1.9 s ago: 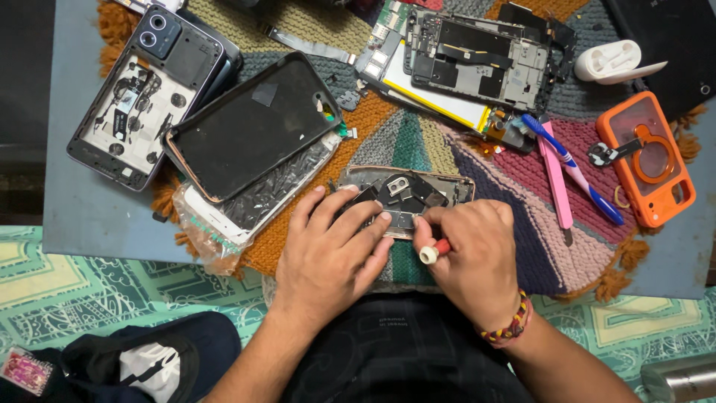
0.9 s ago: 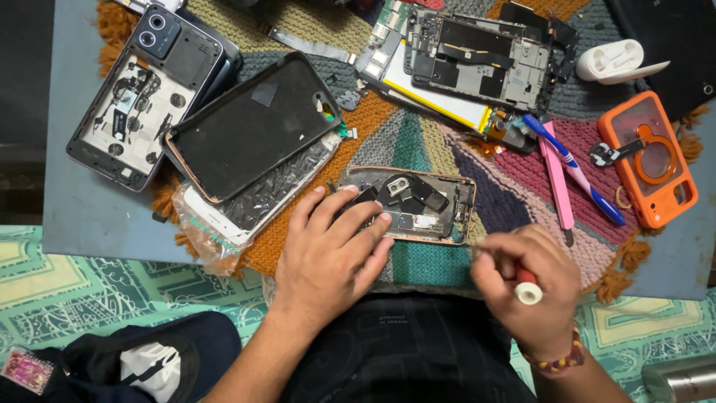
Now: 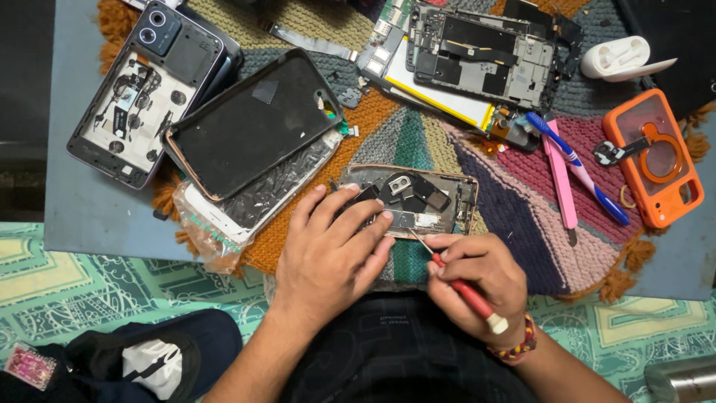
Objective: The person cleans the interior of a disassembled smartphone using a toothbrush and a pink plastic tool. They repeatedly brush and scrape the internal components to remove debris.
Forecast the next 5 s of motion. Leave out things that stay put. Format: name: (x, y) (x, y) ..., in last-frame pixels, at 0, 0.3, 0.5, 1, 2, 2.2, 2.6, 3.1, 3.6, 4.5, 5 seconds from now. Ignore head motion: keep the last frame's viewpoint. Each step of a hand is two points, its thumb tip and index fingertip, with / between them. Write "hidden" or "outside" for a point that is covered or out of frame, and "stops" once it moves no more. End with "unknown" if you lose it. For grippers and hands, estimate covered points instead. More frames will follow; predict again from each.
red-handled screwdriver with white cap: (456, 284) (446, 282) (447, 283) (439, 286) (434, 283) (432, 282) (428, 278) (437, 289) (432, 286) stops
right hand: (428, 268)/(444, 272) (418, 267)/(433, 269) (417, 266)/(434, 269) (408, 268)/(425, 274) (407, 266)/(420, 270) (405, 264)/(417, 270) (403, 257)/(416, 264) (410, 267)/(425, 275) (405, 266)/(421, 273) (400, 266)/(414, 271) (403, 263)/(416, 269)

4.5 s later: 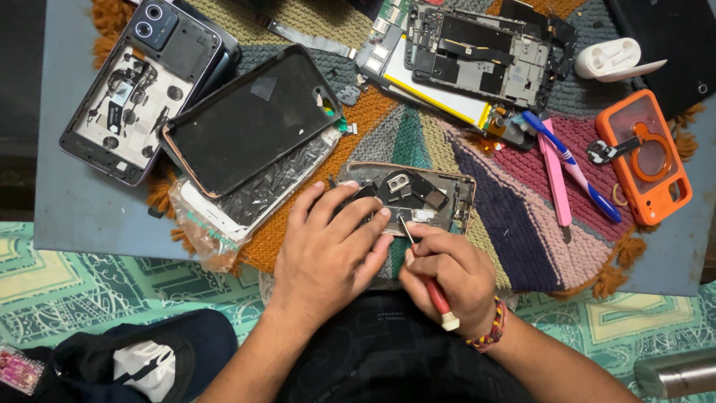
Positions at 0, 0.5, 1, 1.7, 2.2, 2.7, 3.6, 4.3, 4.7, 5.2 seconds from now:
red-handled screwdriver with white cap: (428, 279) (430, 278) (431, 276) (432, 272) (438, 283) (439, 285) (441, 282) (444, 280) stops
right hand: (401, 260)/(415, 265) (404, 257)/(417, 263) (404, 255)/(416, 261) (405, 253)/(420, 258) (409, 261)/(426, 268) (411, 262)/(427, 269) (412, 260)/(428, 268) (417, 259)/(434, 267) stops

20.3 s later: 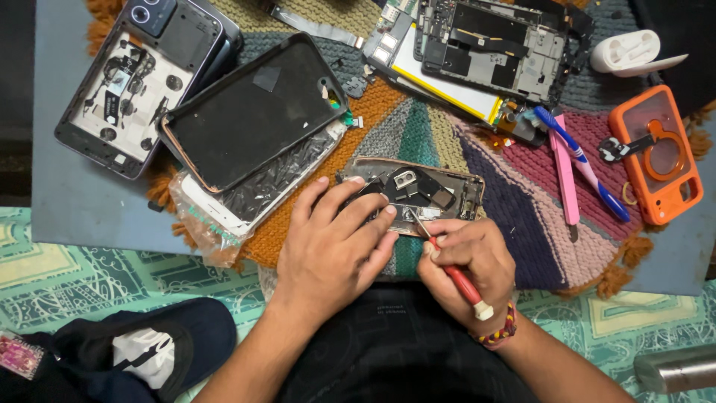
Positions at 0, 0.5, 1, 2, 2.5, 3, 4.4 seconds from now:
red-handled screwdriver with white cap: (450, 268) (524, 282) (467, 239) (466, 199) (419, 221) (471, 185) (518, 222)
blue and pink toothbrush: (581, 162) (581, 162) (581, 162) (581, 162) (581, 162) (581, 162) (450, 234)
right hand: (423, 247)/(439, 253) (522, 257)/(526, 254) (440, 235)/(442, 221) (446, 202)/(453, 187) (407, 221)/(411, 210) (454, 191)/(468, 178) (484, 278)/(471, 245)

